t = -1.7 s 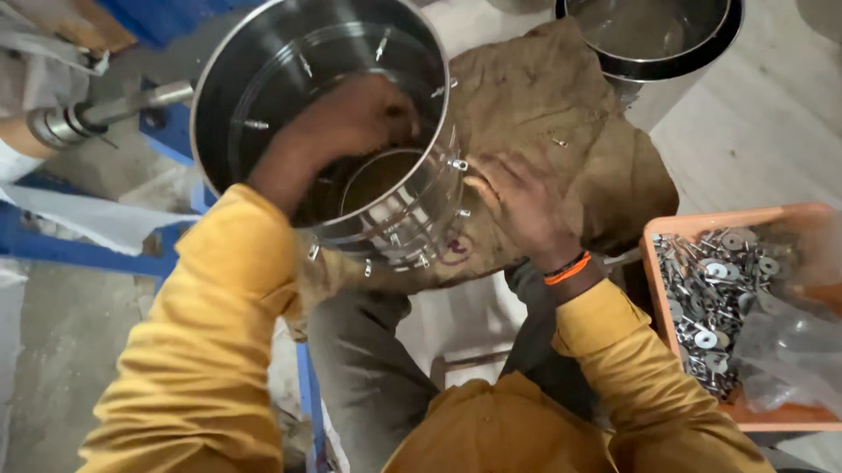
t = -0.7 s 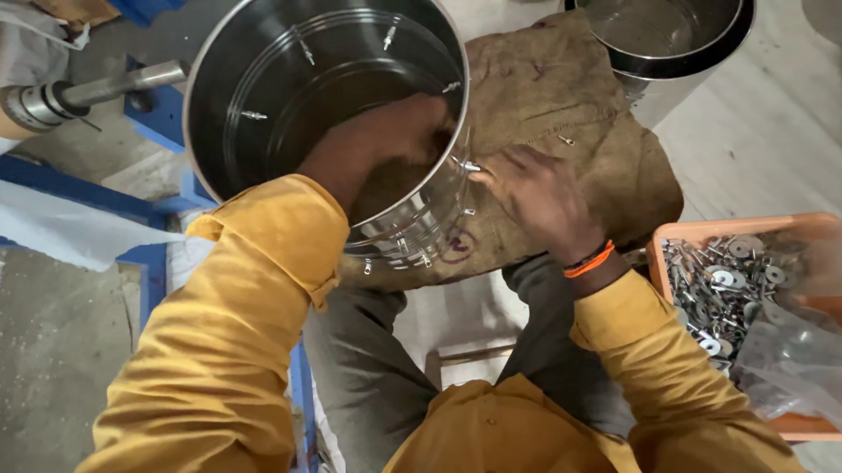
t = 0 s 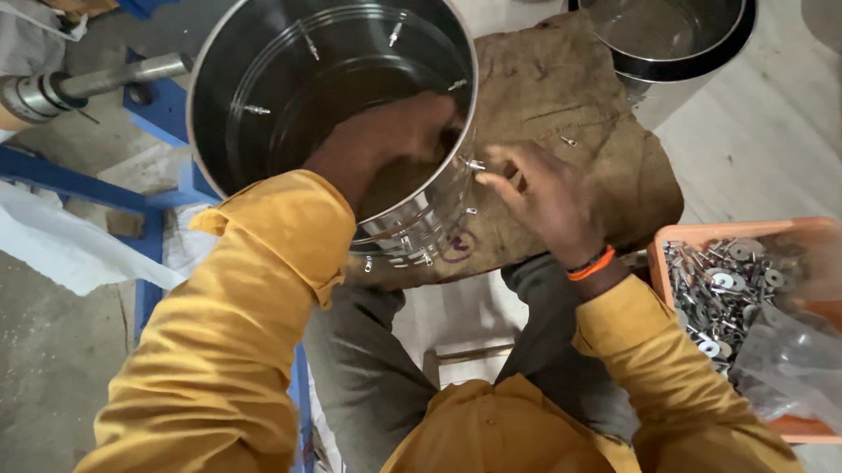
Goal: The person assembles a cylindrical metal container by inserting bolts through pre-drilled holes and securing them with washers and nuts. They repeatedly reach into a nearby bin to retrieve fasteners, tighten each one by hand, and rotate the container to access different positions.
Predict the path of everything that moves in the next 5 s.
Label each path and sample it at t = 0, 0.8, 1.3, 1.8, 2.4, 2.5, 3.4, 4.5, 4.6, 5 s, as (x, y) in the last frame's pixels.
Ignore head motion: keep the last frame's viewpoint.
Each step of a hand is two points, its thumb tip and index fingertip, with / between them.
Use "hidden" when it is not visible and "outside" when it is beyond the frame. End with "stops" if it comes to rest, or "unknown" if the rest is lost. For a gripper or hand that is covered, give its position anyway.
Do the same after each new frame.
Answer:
steel cylinder fitted with bolts: (350, 139) (347, 113) (368, 131) (365, 128) (352, 123) (351, 122) (349, 129) (347, 125) (345, 116) (344, 124)
left hand: (443, 159)/(460, 131) (459, 133)/(459, 118) (359, 228)/(323, 219) (432, 100)/(403, 136) (440, 164)/(451, 146) (440, 161)/(449, 141) (440, 118)/(423, 106) (444, 155)/(466, 123) (440, 158)/(456, 126) (437, 158)/(452, 133)
right hand: (485, 178)/(493, 159) (471, 144)/(474, 172) (510, 217)/(501, 227) (498, 197)/(505, 169) (477, 159)/(475, 187) (477, 168)/(482, 170) (495, 173)/(478, 193) (480, 160)/(478, 184) (478, 150)/(478, 176) (477, 177)/(488, 159)

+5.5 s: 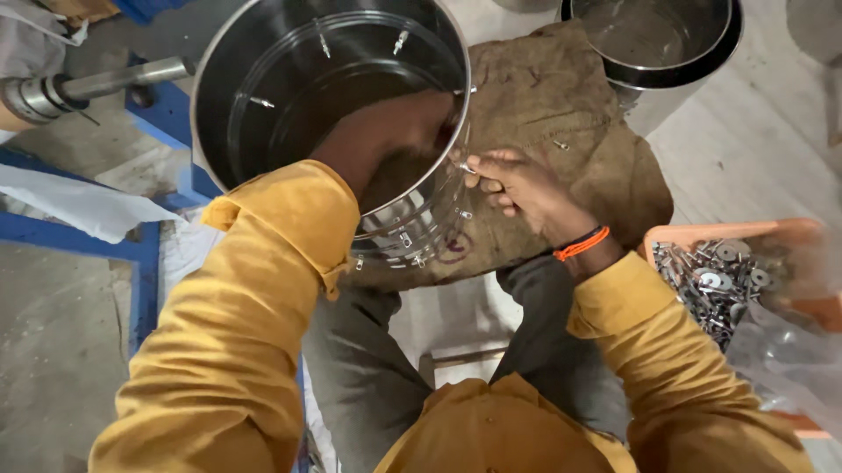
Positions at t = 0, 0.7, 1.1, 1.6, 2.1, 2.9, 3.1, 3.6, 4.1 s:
steel cylinder fitted with bolts: (347, 134) (370, 132) (362, 137) (354, 135) (354, 140) (354, 140) (351, 144) (356, 142) (371, 139)
left hand: (445, 159)/(453, 136) (395, 200)/(344, 211) (438, 112)/(431, 112) (443, 163)/(457, 138) (447, 165)/(459, 140) (447, 167)/(459, 138) (446, 168)/(456, 140) (398, 151)/(375, 140) (443, 187)/(395, 213)
right hand: (475, 161)/(472, 179) (483, 225)/(485, 204) (501, 172)/(499, 164) (482, 158)/(481, 184) (482, 179)/(495, 174) (483, 182)/(485, 168) (478, 173)/(482, 187) (516, 191)/(504, 197) (493, 234)/(497, 206)

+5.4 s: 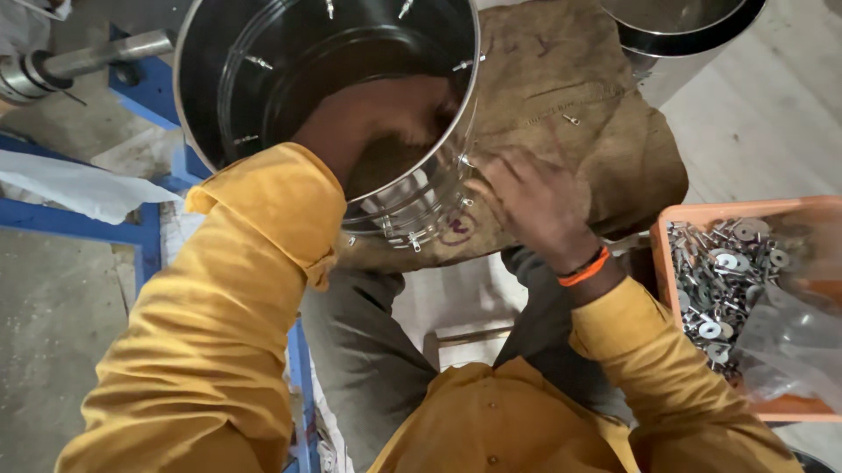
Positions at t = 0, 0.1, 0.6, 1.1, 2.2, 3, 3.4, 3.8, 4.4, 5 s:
steel cylinder fitted with bolts: (342, 116) (340, 117) (343, 114) (341, 123) (359, 104) (343, 108) (346, 96) (359, 108) (342, 101) (348, 115)
left hand: (426, 144)/(449, 121) (430, 147)/(451, 127) (441, 152)/(461, 121) (445, 115)/(437, 90) (429, 125)/(457, 110) (432, 137)/(446, 117) (418, 84)/(383, 84) (407, 174)/(351, 198) (422, 131)/(449, 115) (447, 106)/(448, 97)
right hand: (470, 183)/(480, 157) (470, 176)/(480, 163) (468, 165)/(485, 166) (482, 160)/(474, 168) (490, 169)/(493, 148) (473, 140)/(467, 158) (505, 154)/(481, 172) (483, 213)/(486, 192) (472, 155)/(477, 156) (482, 147)/(468, 177)

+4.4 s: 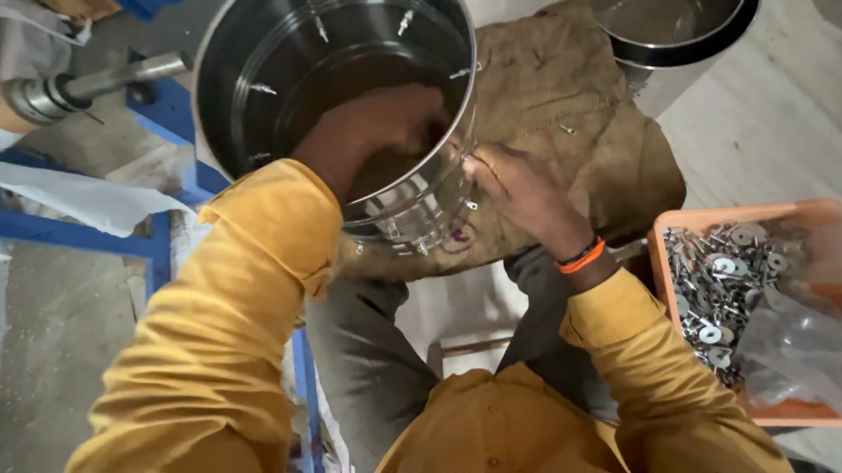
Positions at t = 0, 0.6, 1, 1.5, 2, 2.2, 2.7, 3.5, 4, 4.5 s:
steel cylinder fitted with bolts: (350, 118) (355, 131) (373, 126) (362, 124) (358, 117) (351, 126) (359, 125) (381, 112) (436, 176) (436, 176)
left hand: (425, 146)/(450, 132) (448, 123)/(449, 115) (383, 193)/(332, 196) (442, 166)/(401, 193) (451, 159)/(405, 181) (390, 144)/(403, 160) (362, 233)/(394, 252) (402, 227)/(398, 246) (348, 271)/(356, 274) (432, 308)/(431, 314)
right hand: (471, 168)/(477, 169) (482, 161)/(468, 190) (437, 230)/(437, 229) (465, 179)/(464, 211) (463, 175)/(460, 204) (449, 201)/(473, 181) (450, 187)/(468, 189) (502, 351)/(506, 345) (501, 349)/(500, 340) (511, 333)/(510, 304)

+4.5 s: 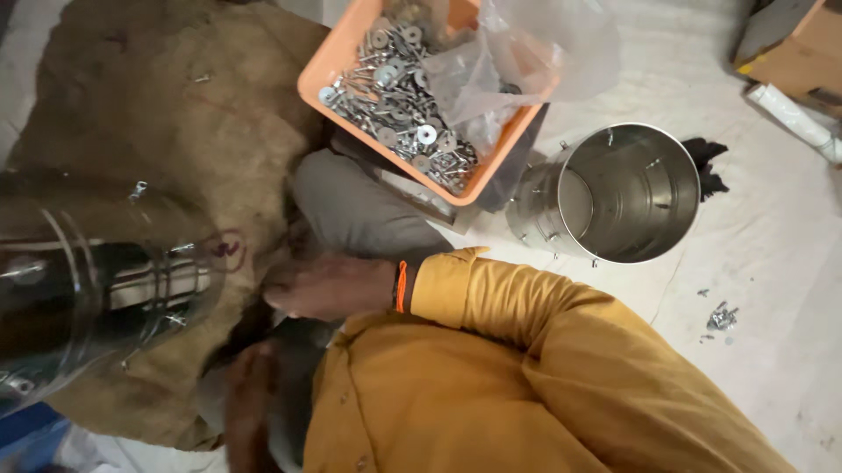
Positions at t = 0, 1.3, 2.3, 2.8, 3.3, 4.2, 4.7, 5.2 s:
steel cylinder fitted with bolts: (92, 276) outside outside (840, 366) (742, 325) (556, 105) hidden hidden
left hand: (262, 348)/(275, 348) (201, 327)/(203, 301) (161, 269)/(147, 233) unknown
right hand: (296, 321)/(271, 301) outside (775, 218)/(807, 213) outside (697, 254)/(721, 253) outside outside outside

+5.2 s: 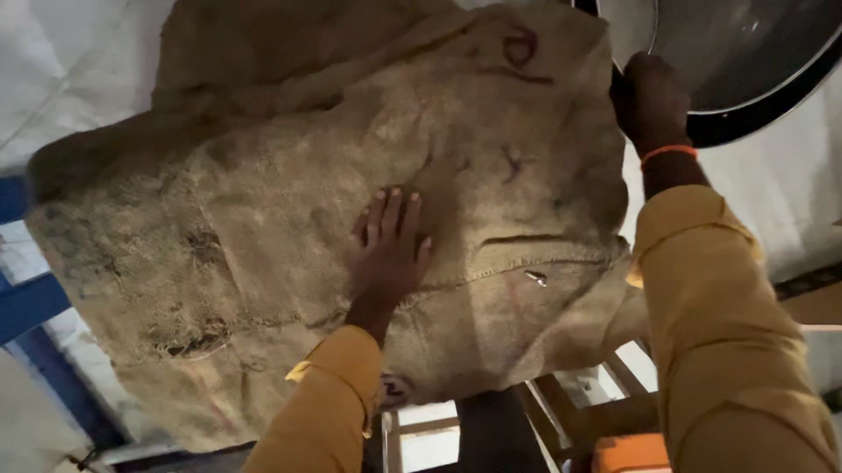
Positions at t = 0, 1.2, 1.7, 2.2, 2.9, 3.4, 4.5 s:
large steel cylinder with empty holes: (724, 72) (781, 136) (259, 320) outside (50, 379) (64, 349) (103, 316)
left hand: (428, 242)/(413, 196) (415, 235)/(392, 187) (207, 443)/(139, 414) outside/(160, 469) outside outside outside
right hand: (610, 73)/(634, 79) (840, 272)/outside outside outside outside outside outside

